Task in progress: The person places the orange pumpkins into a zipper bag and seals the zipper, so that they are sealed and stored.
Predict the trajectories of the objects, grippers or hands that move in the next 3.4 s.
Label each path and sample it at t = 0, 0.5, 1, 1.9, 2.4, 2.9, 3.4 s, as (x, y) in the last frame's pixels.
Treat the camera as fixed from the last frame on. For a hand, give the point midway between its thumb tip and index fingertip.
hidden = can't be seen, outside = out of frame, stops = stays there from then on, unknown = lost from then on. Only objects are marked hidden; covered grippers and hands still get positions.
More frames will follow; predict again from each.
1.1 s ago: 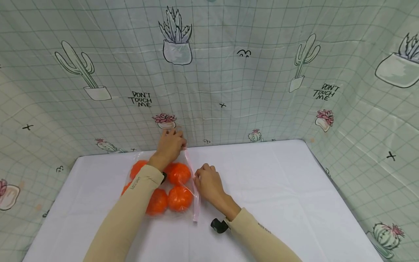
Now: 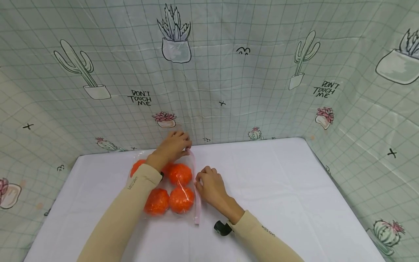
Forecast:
left hand: (191, 151) (192, 152) (187, 148) (184, 146) (183, 146) (183, 146) (188, 147)
right hand: (198, 182) (199, 182) (199, 182) (201, 193) (202, 201) (202, 206) (202, 210)

